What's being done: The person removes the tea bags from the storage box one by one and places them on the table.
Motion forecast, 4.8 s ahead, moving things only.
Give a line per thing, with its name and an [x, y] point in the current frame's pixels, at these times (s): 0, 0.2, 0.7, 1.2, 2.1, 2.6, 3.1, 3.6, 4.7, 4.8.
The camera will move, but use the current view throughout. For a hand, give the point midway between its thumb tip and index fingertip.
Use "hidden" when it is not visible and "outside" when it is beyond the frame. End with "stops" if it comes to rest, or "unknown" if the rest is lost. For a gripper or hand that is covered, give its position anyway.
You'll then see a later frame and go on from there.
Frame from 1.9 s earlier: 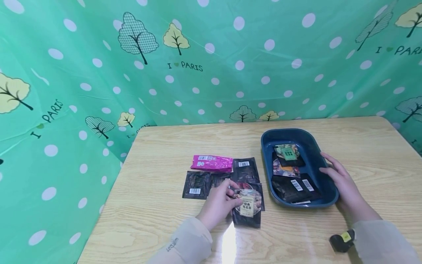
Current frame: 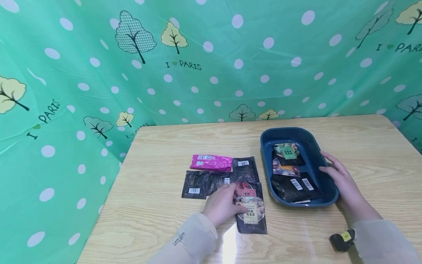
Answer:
black tea packet with pale yellow label: [251, 215] [251, 216] [251, 216] [263, 230] stops
black tea packet with pale pink label: [288, 188] [288, 188] [288, 188] [288, 188] [288, 188] [288, 188] [288, 188] [299, 188] stops
left hand: [242, 206] [241, 207] [242, 207] [246, 203] [272, 185] [289, 188] [294, 190] [293, 196] stops

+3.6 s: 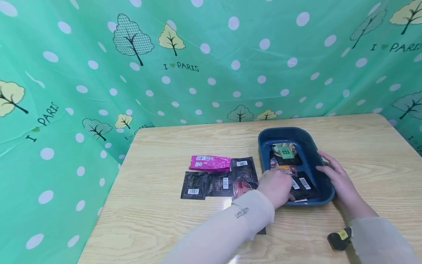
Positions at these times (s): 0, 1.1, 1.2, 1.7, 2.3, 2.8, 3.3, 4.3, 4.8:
black tea packet with pale pink label: [295, 187] [295, 184] [295, 184] [295, 184] [296, 183] [296, 181] [295, 183] [275, 182] [254, 185]
left hand: [291, 195] [289, 194] [289, 194] [287, 193] [292, 188] [298, 181] [295, 182] [270, 182] [250, 188]

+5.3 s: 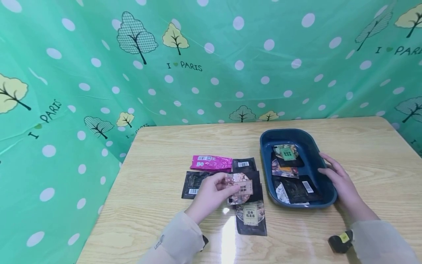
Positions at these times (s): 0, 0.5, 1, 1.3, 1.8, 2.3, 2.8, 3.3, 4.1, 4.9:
black tea packet with pale pink label: [243, 188] [229, 197] [222, 202] stops
left hand: [235, 186] [221, 188] [214, 192] stops

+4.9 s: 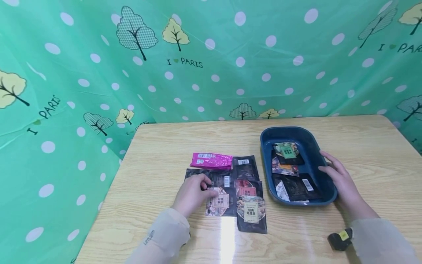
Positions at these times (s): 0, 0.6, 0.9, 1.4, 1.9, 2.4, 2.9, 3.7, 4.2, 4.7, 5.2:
black tea packet with bright red label: [300, 187] [300, 187] [300, 187] [300, 187] [300, 187] [300, 187] [300, 187] [308, 187] [309, 185] [309, 183] [310, 180]
left hand: [212, 190] [221, 182] [236, 179] [264, 184] [285, 189] [299, 193] [301, 195] [301, 194] [302, 195] [302, 195] [304, 189]

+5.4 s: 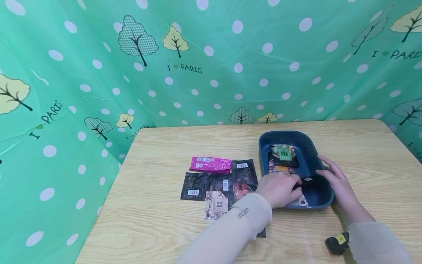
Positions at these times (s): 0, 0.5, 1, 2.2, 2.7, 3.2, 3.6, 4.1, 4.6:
black tea packet with bright red label: [307, 181] [303, 173] [301, 172] [261, 161] [236, 167] [219, 181] [208, 193] [197, 206] [194, 206]
left hand: [301, 188] [298, 172] [294, 166] [256, 162] [227, 160] [208, 174] [197, 186] [186, 198] [183, 199]

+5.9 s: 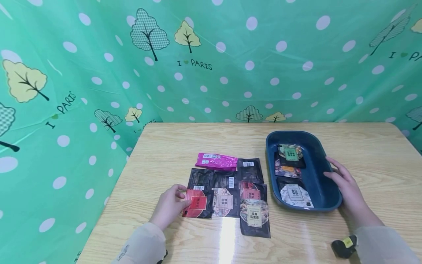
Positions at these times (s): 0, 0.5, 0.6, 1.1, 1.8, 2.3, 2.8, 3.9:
left hand: [185, 197] [186, 200] [186, 198] [191, 183] [212, 177] [233, 176] [257, 179] [289, 192]

